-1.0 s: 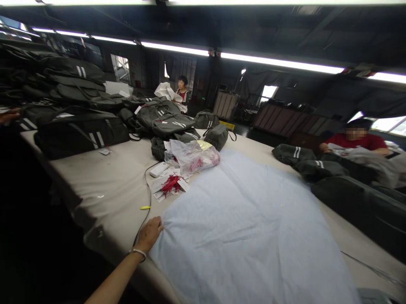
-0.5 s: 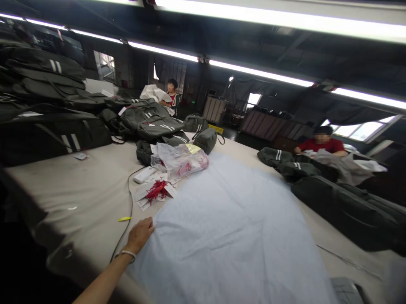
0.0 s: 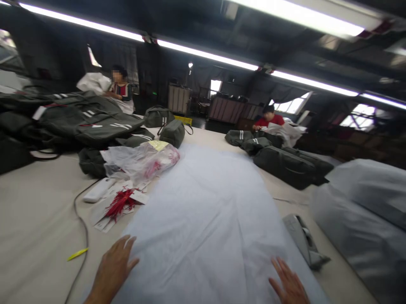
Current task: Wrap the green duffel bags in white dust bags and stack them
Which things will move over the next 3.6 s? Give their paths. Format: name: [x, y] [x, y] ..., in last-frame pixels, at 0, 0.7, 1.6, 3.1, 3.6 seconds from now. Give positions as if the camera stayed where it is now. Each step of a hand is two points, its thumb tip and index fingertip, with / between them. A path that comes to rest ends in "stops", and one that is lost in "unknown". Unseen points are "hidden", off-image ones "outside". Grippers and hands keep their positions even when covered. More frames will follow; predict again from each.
white dust bag sheet: [206, 224] [206, 224] [206, 224] [206, 224] [212, 238]
left hand: [132, 258]/[135, 240] [169, 296]/[187, 257] outside/[229, 291] outside/[229, 292] outside/[228, 294]
right hand: [271, 281]/[268, 263] [231, 284]/[232, 260] unknown

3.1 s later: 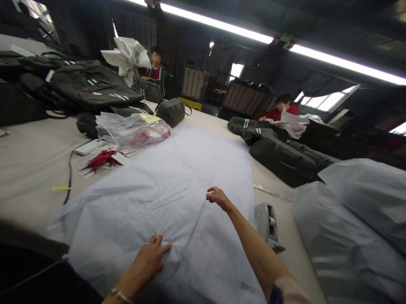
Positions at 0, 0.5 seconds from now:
right hand: [207, 196]/[208, 193] [202, 199]/[207, 201]

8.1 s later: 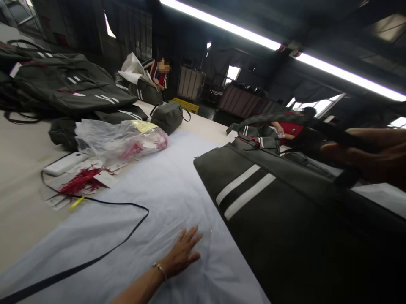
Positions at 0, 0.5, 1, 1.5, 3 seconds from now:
green duffel bag with white stripes: hidden [192, 209] [190, 177] [191, 184] [205, 192]

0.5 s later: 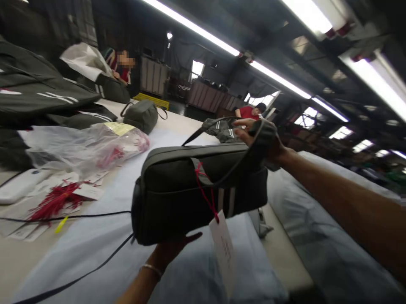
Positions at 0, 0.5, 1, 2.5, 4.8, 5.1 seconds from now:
green duffel bag with white stripes: [202, 191] [194, 168] [187, 177] [198, 182] [184, 180] [192, 185]
right hand: [236, 132]/[235, 129] [209, 138]/[206, 132] [215, 166]/[211, 163] [234, 185]/[232, 181] [225, 207]/[223, 201] [237, 198]/[235, 195]

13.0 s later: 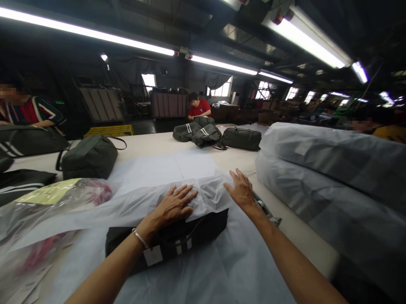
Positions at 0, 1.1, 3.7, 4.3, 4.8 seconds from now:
white dust bag sheet: [171, 203] [172, 208] [170, 214] [180, 209] [179, 209]
left hand: [191, 208]/[197, 193] [193, 213]/[197, 195] [183, 211]/[184, 195] [194, 211]/[193, 190] [195, 210]/[193, 190]
right hand: [226, 183]/[230, 172] [229, 167]/[230, 161] [206, 212]/[204, 199] outside outside

